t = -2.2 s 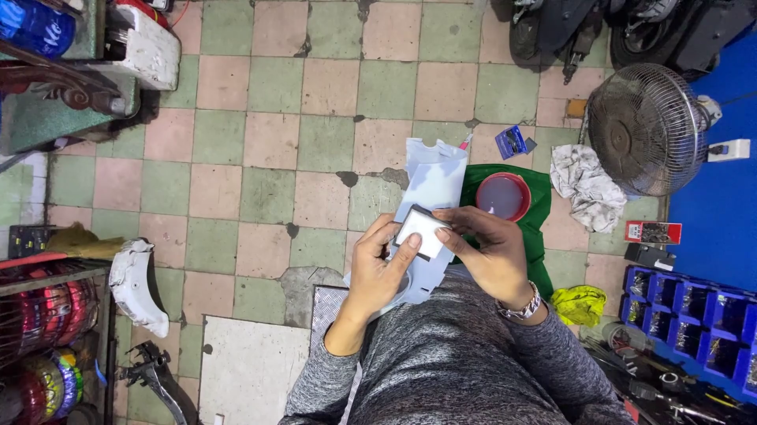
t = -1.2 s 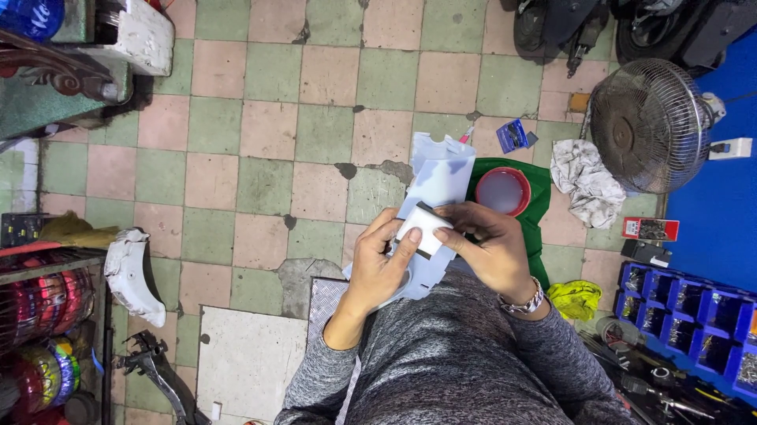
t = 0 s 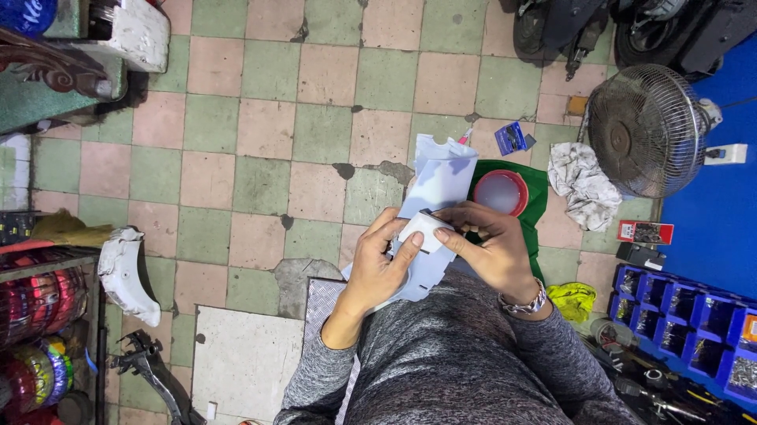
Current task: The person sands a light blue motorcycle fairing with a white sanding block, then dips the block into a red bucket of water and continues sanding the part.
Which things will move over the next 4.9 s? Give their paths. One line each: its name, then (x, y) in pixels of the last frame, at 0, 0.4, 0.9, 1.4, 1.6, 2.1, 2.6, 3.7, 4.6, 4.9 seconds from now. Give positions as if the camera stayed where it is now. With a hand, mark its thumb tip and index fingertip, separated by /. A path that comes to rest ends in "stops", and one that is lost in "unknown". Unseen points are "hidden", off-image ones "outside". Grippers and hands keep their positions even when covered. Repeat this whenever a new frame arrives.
light blue motorcycle fairing: (422, 255) (422, 254) (406, 254) (411, 259) (421, 251) (428, 267) (443, 286) (486, 287) (289, 264) (264, 248)
white sanding block with sandpaper: (425, 231) (424, 230) (409, 215) (416, 210) (438, 199) (438, 206) (470, 190) (477, 188) (308, 172) (311, 147)
left hand: (423, 232)/(419, 235) (422, 230)/(420, 232) (414, 208)/(413, 213) (409, 208)/(413, 213) (423, 269)/(389, 185) (441, 268)/(416, 198) (463, 294)/(422, 217) (518, 265)/(490, 298) (302, 250)/(287, 280) (276, 233)/(263, 265)
right hand: (437, 232)/(438, 218) (434, 227)/(432, 210) (413, 234)/(413, 191) (411, 225)/(405, 201) (430, 216)/(429, 194) (437, 226)/(434, 209) (461, 207)/(470, 186) (468, 205)/(466, 186) (312, 196)/(298, 178) (310, 169)/(299, 148)

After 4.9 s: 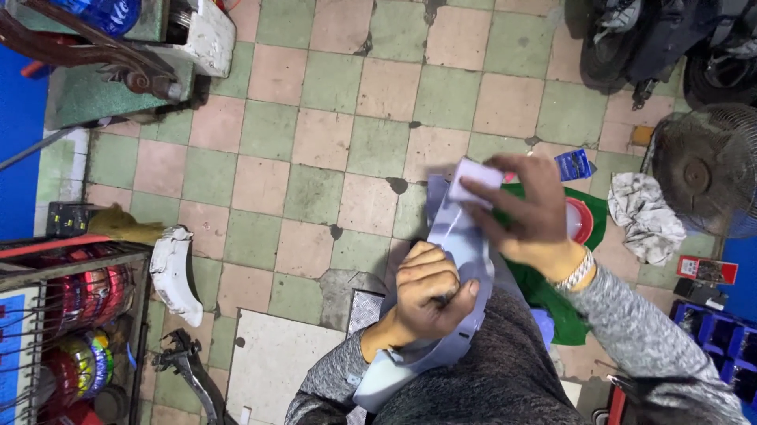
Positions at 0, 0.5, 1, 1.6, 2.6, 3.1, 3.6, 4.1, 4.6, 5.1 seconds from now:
light blue motorcycle fairing: (453, 290) (458, 194) (475, 117) (463, 72) (506, 50) (502, 28) outside (399, 40) (371, 51) (352, 36)
white sanding block with sandpaper: (475, 183) (484, 95) (494, 59) outside outside outside outside (479, 25) (451, 39) (426, 33)
left hand: (477, 279)/(444, 306) (486, 174)/(450, 209) (506, 111)/(477, 141) (492, 55)/(451, 89) (542, 29)/(500, 71) (540, 22)/(492, 49) outside/(440, 25) (421, 49)/(383, 53) (394, 63)/(358, 64) (372, 47)/(340, 53)
right hand: (469, 204)/(464, 183) (471, 122)/(471, 91) (480, 93)/(487, 49) (471, 18)/outside (530, 4)/outside (511, 22)/outside (486, 9)/outside (454, 40)/(474, 10) (426, 53)/(445, 23) (407, 44)/(417, 17)

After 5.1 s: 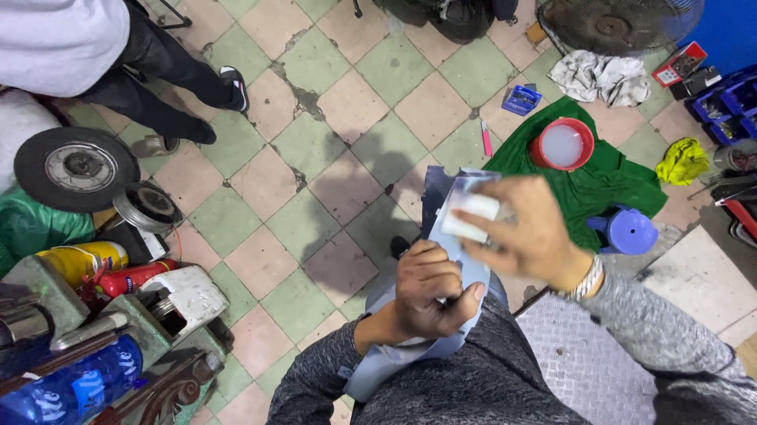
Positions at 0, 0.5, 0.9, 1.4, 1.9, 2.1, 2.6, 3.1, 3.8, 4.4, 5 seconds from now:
light blue motorcycle fairing: (445, 286) (438, 282) (433, 284) (423, 268) (400, 258) (394, 240) (433, 237) (564, 254) (726, 286) outside outside
white sanding block with sandpaper: (470, 216) (461, 214) (477, 177) (458, 163) (429, 138) (405, 157) (446, 161) (584, 186) outside outside outside
left hand: (476, 283)/(447, 303) (470, 281)/(438, 302) (466, 278)/(434, 300) (457, 259)/(420, 282) (430, 238)/(402, 267) (424, 225)/(396, 254) (467, 225)/(433, 251) (613, 252)/(566, 269) outside/(712, 295) outside outside
right hand: (459, 232)/(455, 215) (452, 231)/(448, 210) (461, 194)/(466, 169) (449, 181)/(449, 156) (423, 158)/(417, 136) (404, 177)/(394, 159) (441, 183)/(431, 161) (566, 208)/(567, 185) (737, 214)/outside outside outside

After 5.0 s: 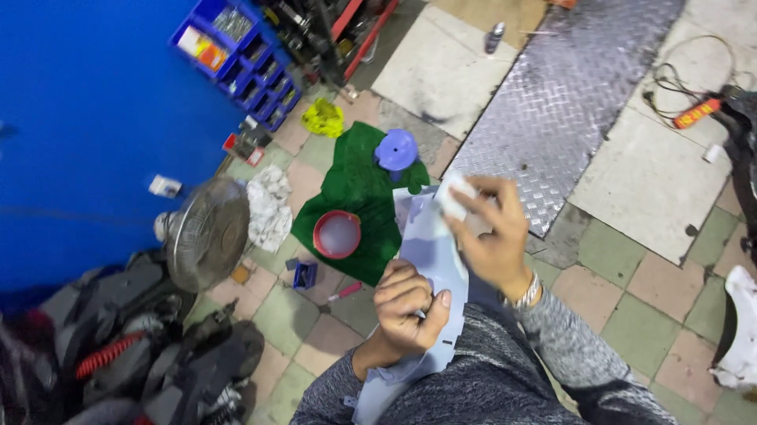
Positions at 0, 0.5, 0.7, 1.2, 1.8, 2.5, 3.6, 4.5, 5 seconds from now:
light blue motorcycle fairing: (423, 301) (529, 257) (602, 213) (735, 154) outside outside outside outside outside
white sanding block with sandpaper: (455, 195) (543, 161) (576, 154) (721, 128) outside outside outside outside outside
left hand: (448, 289)/(416, 317) (558, 247)/(519, 271) (622, 203)/(582, 231) outside/(711, 167) outside outside outside outside outside
right hand: (446, 213)/(454, 191) (528, 178)/(541, 154) (563, 173)/(578, 148) (687, 146)/(731, 117) outside outside outside outside outside

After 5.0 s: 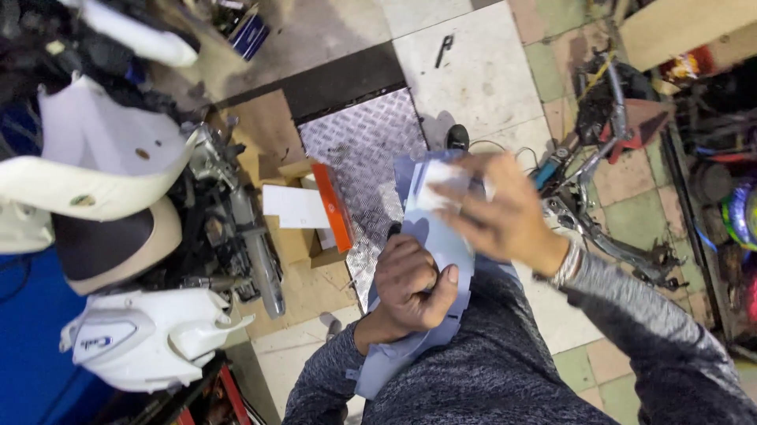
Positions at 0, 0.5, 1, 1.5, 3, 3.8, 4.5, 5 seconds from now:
light blue motorcycle fairing: (432, 274) (445, 158) (459, 75) (392, 3) outside outside outside outside
white sanding block with sandpaper: (441, 187) (411, 101) (408, 25) outside outside outside outside outside
left hand: (451, 265)/(426, 294) (470, 135)/(454, 184) (469, 42)/(474, 97) outside/(406, 28) outside outside outside outside
right hand: (436, 205)/(429, 187) (415, 122)/(403, 111) (418, 50)/(404, 36) outside outside outside outside outside

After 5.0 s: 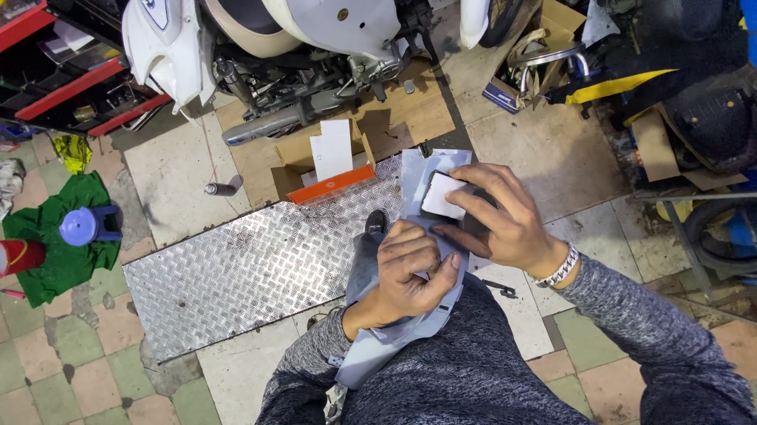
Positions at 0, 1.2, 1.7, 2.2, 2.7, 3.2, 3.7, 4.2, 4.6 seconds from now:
light blue motorcycle fairing: (423, 264) (385, 303) (246, 332) (170, 370) (146, 388) (157, 373) (152, 373) (158, 369) (157, 367)
white sanding block with sandpaper: (446, 196) (400, 232) (265, 248) (194, 277) (154, 287) (163, 269) (164, 282) (183, 288) (159, 256)
left hand: (460, 251)/(429, 282) (421, 282)/(404, 317) (263, 320)/(270, 349) (173, 359)/(193, 382) (145, 372)/(168, 395) (157, 351)/(176, 377) (153, 350)/(172, 377) (159, 349)/(179, 371) (159, 344)/(178, 371)
right hand: (434, 216)/(446, 197) (394, 250)/(401, 235) (266, 265)/(270, 254) (198, 294)/(197, 290) (162, 295)/(158, 296) (170, 281)/(164, 278) (169, 299)/(165, 285) (189, 304)/(177, 300) (162, 272)/(155, 263)

